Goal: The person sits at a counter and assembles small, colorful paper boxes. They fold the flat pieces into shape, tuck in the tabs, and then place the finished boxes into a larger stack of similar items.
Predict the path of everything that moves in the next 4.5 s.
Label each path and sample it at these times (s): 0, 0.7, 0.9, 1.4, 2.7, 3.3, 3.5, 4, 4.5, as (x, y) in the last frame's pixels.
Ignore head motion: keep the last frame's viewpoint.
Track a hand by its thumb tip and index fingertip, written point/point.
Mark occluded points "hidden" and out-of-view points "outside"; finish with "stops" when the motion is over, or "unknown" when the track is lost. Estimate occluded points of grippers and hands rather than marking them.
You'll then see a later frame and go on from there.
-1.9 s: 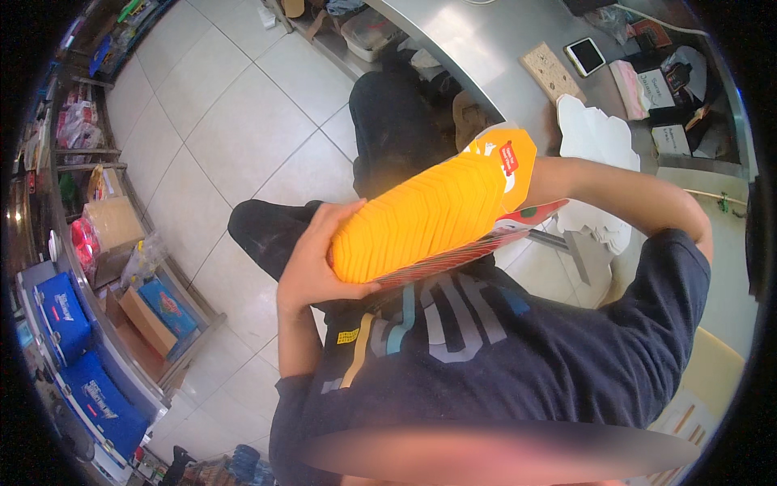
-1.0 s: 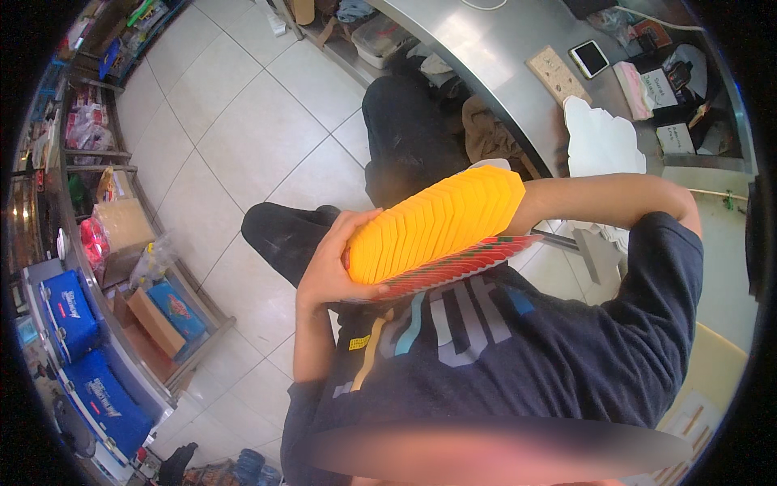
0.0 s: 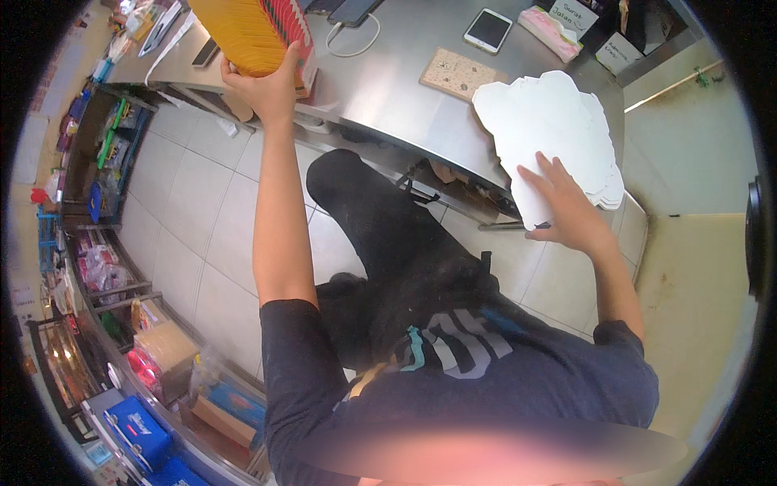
stack of nested colorful paper boxes: (257, 30) (244, 19) stops
colorful paper box: (546, 136) (413, 113) (300, 177) (311, 263) (201, 402) (145, 264) (151, 248) (213, 241) (193, 245)
left hand: (299, 43)/(225, 51) (295, 209)/(369, 150) (312, 250)/(303, 223) (372, 307)/(322, 271) (202, 429)/(200, 425) (151, 299)/(146, 302) (175, 274)/(155, 276) (192, 244)/(173, 240) (186, 241)/(163, 238)
right hand: (532, 239)/(524, 174) (441, 253)/(441, 234) (381, 345)/(337, 250) (346, 266)/(333, 242) (265, 388)/(240, 351) (162, 244)/(160, 231) (167, 229)/(166, 221) (188, 240)/(180, 235) (184, 234)/(181, 229)

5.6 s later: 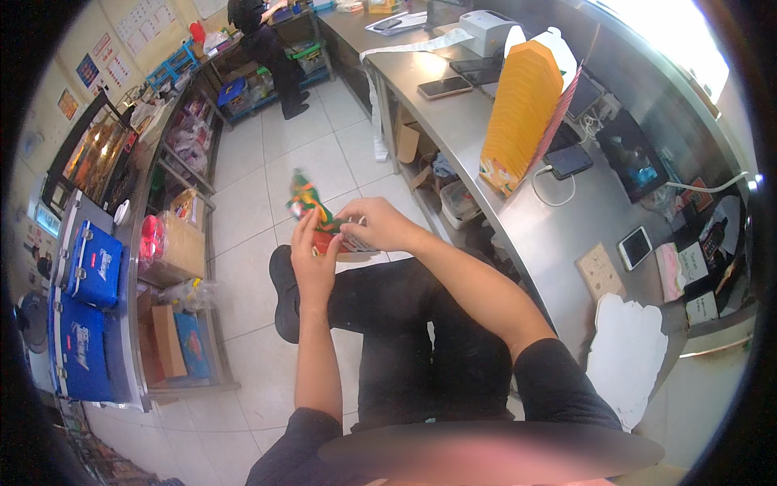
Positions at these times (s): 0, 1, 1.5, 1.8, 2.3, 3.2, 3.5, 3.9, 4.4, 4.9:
colorful paper box: (322, 219) (336, 227) (292, 238) (308, 230) (331, 218) (329, 240) (329, 242) (328, 246) (317, 243) (298, 228)
left hand: (334, 236)/(316, 213) (335, 248)/(324, 233) (265, 252)/(267, 250) (290, 249)/(290, 249) (328, 250)/(309, 244) (315, 228)/(326, 216) (316, 232)/(323, 218) (312, 233)/(322, 220) (293, 236)/(306, 221) (291, 240)/(301, 227)
right hand: (345, 228)/(340, 219) (341, 249)/(337, 235) (340, 248)/(336, 238) (349, 217)/(340, 210) (353, 199)/(355, 187) (332, 220)/(338, 209) (335, 217)/(341, 210) (342, 222)/(344, 220) (338, 240)/(336, 207) (321, 241)/(325, 237)

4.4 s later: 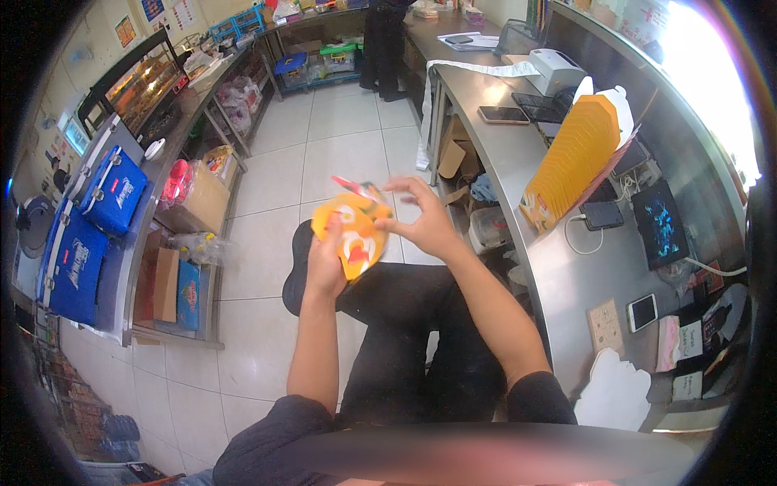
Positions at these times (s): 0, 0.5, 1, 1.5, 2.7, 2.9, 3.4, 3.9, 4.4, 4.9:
colorful paper box: (354, 228) (341, 208) (344, 220) (338, 229) (348, 228) (353, 216) (359, 213) (340, 219) (357, 259) (349, 260)
left hand: (333, 215)/(348, 205) (332, 219)/(342, 209) (339, 224)/(345, 214) (339, 238)/(344, 221) (317, 222)/(340, 220) (328, 226)/(347, 223) (321, 229)/(342, 219) (313, 227)/(335, 213) (336, 251)/(347, 243) (347, 260)/(348, 250)
right hand: (377, 231)/(383, 199) (360, 228)/(364, 225) (367, 231)/(380, 229) (364, 238)/(365, 205) (361, 239)/(366, 237) (361, 229)/(370, 231) (365, 221)/(374, 202) (353, 227)/(361, 201) (359, 229)/(362, 224) (346, 244)/(353, 229)

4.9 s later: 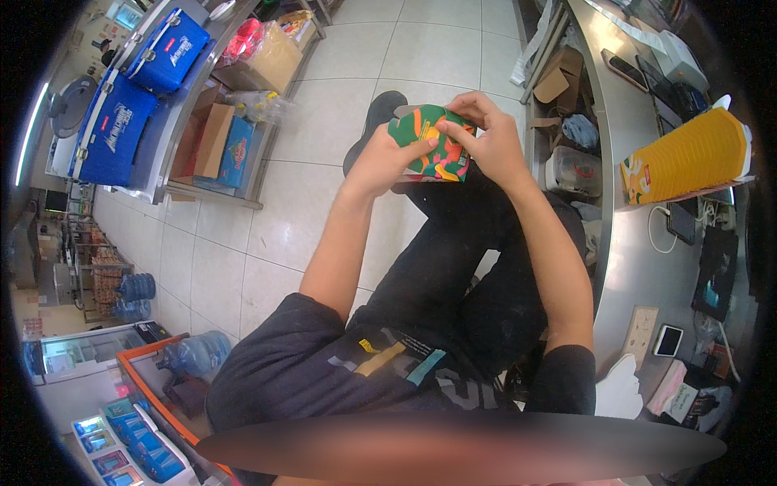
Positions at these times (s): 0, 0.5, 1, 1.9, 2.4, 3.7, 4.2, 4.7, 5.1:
stack of nested colorful paper boxes: (686, 158) (686, 158) (686, 158) (686, 158) (691, 154) (682, 142) stops
colorful paper box: (433, 143) (426, 149) (433, 148) (646, 306) (635, 354) (656, 266) stops
left hand: (437, 142)/(439, 131) (428, 149)/(432, 136) (431, 143)/(427, 113) (614, 272)/(658, 216) (672, 212)/(667, 135) (657, 205)/(646, 142) (655, 205)/(641, 141) (654, 202)/(644, 141) (656, 205)/(647, 141)
right hand: (442, 124)/(454, 110) (452, 131)/(459, 125) (449, 166)/(451, 102) (640, 338)/(638, 320) (620, 377)/(620, 364) (694, 292)/(702, 295) (695, 275)/(705, 280) (695, 271)/(703, 276) (698, 269)/(707, 273)

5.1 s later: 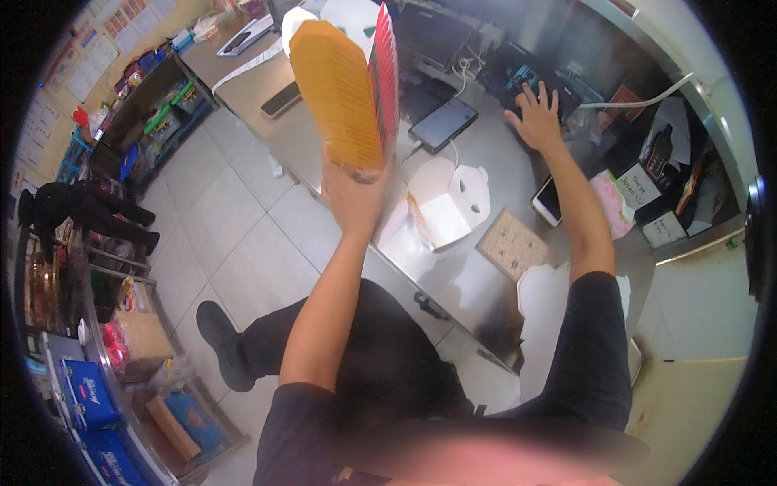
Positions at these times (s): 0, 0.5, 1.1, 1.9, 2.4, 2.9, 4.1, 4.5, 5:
stack of nested colorful paper boxes: (346, 95) (352, 90) (358, 183) (343, 257) (345, 269) (355, 268) (348, 354) (360, 363) (365, 359)
colorful paper box: (447, 204) (446, 209) (522, 116) (481, 268) (438, 280) (468, 310) (484, 337) (483, 352) (479, 357)
left hand: (391, 165)/(324, 144) (392, 167)/(327, 150) (334, 259)/(271, 217) (300, 318)/(245, 281) (300, 321)/(253, 285) (304, 320)/(263, 280) (277, 389)/(262, 337) (288, 395)/(278, 343) (295, 397)/(286, 342)
right hand: (509, 112)/(522, 100) (446, 231)/(464, 211) (509, 182)/(502, 174) (488, 379)/(484, 352) (456, 366)/(487, 341) (498, 385)/(534, 357) (427, 369)/(408, 350) (437, 383)/(414, 361) (443, 387)/(420, 363)

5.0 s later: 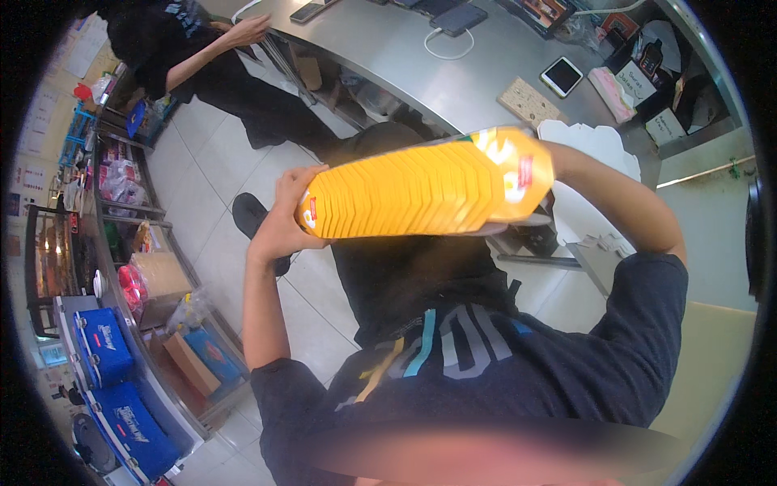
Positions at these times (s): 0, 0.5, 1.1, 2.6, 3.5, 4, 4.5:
stack of nested colorful paper boxes: (407, 191) (406, 186) (402, 189) (482, 19) stops
colorful paper box: (516, 174) (492, 171) hidden hidden hidden hidden hidden
colorful paper box: (591, 200) (591, 200) (591, 200) (597, 182) (241, 197) (278, 259) (258, 262)
left hand: (333, 242)/(329, 172) (335, 242)/(326, 173) (336, 245)/(324, 175) (478, 103)/(420, 67) (302, 239)/(284, 197) (272, 253)/(258, 244) (215, 276)/(198, 281)
right hand: (488, 200)/(462, 180) (444, 205)/(418, 184) (433, 218)/(408, 197) (595, 208)/(594, 207) (269, 195)/(251, 160) (282, 254)/(274, 250) (274, 250)/(275, 250)

